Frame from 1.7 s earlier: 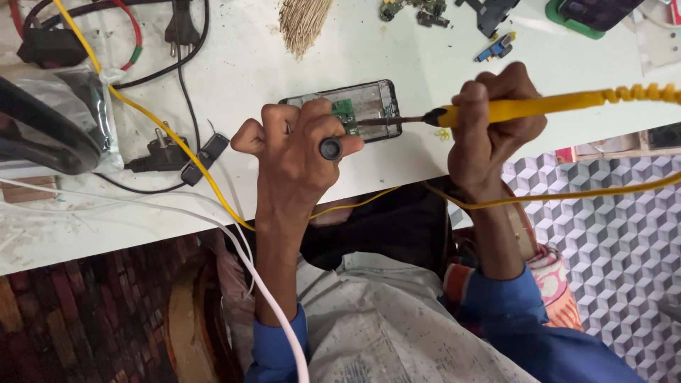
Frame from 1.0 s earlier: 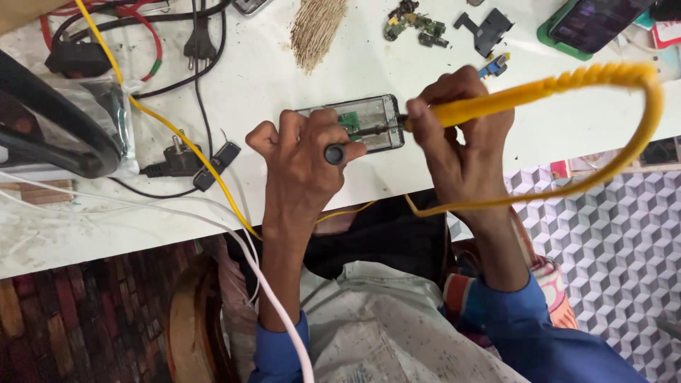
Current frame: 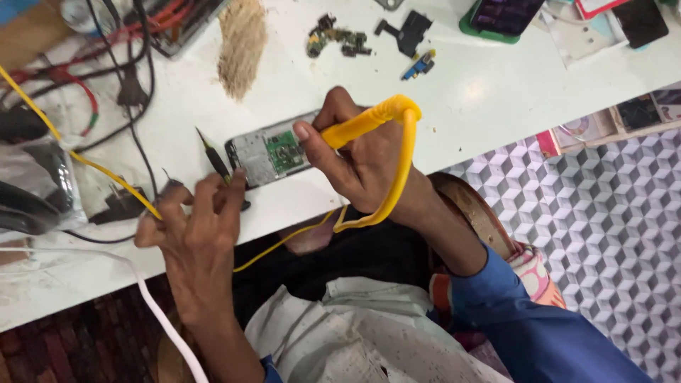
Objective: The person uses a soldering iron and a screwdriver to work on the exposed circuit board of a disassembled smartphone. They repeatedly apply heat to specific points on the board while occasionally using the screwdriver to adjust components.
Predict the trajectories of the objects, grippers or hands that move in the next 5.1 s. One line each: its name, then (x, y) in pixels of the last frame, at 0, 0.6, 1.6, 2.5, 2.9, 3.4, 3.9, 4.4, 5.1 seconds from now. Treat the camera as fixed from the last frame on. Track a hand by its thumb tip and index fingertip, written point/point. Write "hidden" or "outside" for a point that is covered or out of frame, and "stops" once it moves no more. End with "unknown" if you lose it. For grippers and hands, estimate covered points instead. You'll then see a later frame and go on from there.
yellow soldering iron: (340, 134) (345, 149) (387, 155) (393, 156) (421, 141) (414, 129) (406, 132) (380, 154) (351, 69)
black and green screwdriver: (218, 163) (218, 163) (241, 136) (248, 132) (251, 150) (239, 156) (231, 154) (249, 157) (254, 158)
left hand: (224, 204)/(236, 181) (221, 208)/(236, 183) (241, 138)/(236, 129) (254, 138)/(246, 127) (256, 148)/(247, 148) (246, 147)/(246, 148) (241, 146)/(238, 149) (249, 156)/(248, 146) (252, 148)/(263, 150)
right hand: (300, 132)/(322, 139) (310, 146)/(324, 148) (356, 131)/(368, 150) (365, 131)/(375, 149) (424, 115)/(418, 132) (422, 103)/(411, 125) (409, 106)/(398, 130) (347, 125)/(365, 145) (342, 61)/(345, 65)

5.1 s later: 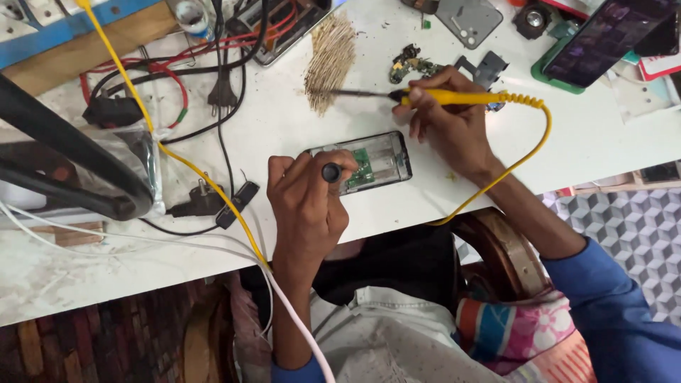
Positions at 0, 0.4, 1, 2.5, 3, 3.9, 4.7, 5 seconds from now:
yellow soldering iron: (424, 98) (416, 102) (427, 89) (470, 135) (489, 160) (504, 167) (481, 155) (479, 152)
black and green screwdriver: (336, 172) (324, 174) (324, 173) (339, 161) (325, 170) (323, 187) (329, 176) (335, 174)
left hand: (336, 163)/(348, 167) (323, 171)/(341, 167) (318, 173)/(336, 165) (329, 171)/(342, 154) (323, 176)/(343, 166) (327, 179)/(339, 180) (330, 169)/(343, 168) (327, 170)/(347, 165)
right hand: (418, 90)/(418, 93) (412, 94)/(410, 97) (420, 102)/(425, 82) (479, 140)/(474, 141) (497, 148)/(494, 157) (517, 149)/(506, 164) (482, 142)/(470, 151) (483, 139)/(468, 146)

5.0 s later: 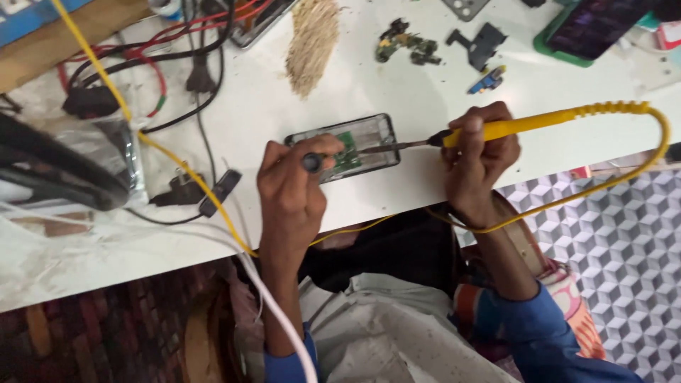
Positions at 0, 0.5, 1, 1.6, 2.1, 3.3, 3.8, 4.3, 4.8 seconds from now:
yellow soldering iron: (473, 133) (471, 129) (475, 129) (469, 124) (447, 115) (459, 51) (417, 74) (409, 76) (408, 76)
black and green screwdriver: (318, 160) (320, 153) (320, 150) (318, 142) (322, 148) (316, 145) (323, 150) (321, 157) (324, 157)
right hand: (478, 118)/(463, 127) (471, 110)/(458, 121) (474, 111)/(462, 122) (471, 105)/(459, 116) (419, 102)/(427, 113) (447, 40)/(445, 50) (404, 62)/(412, 69) (396, 76)/(401, 78) (398, 80)/(403, 84)

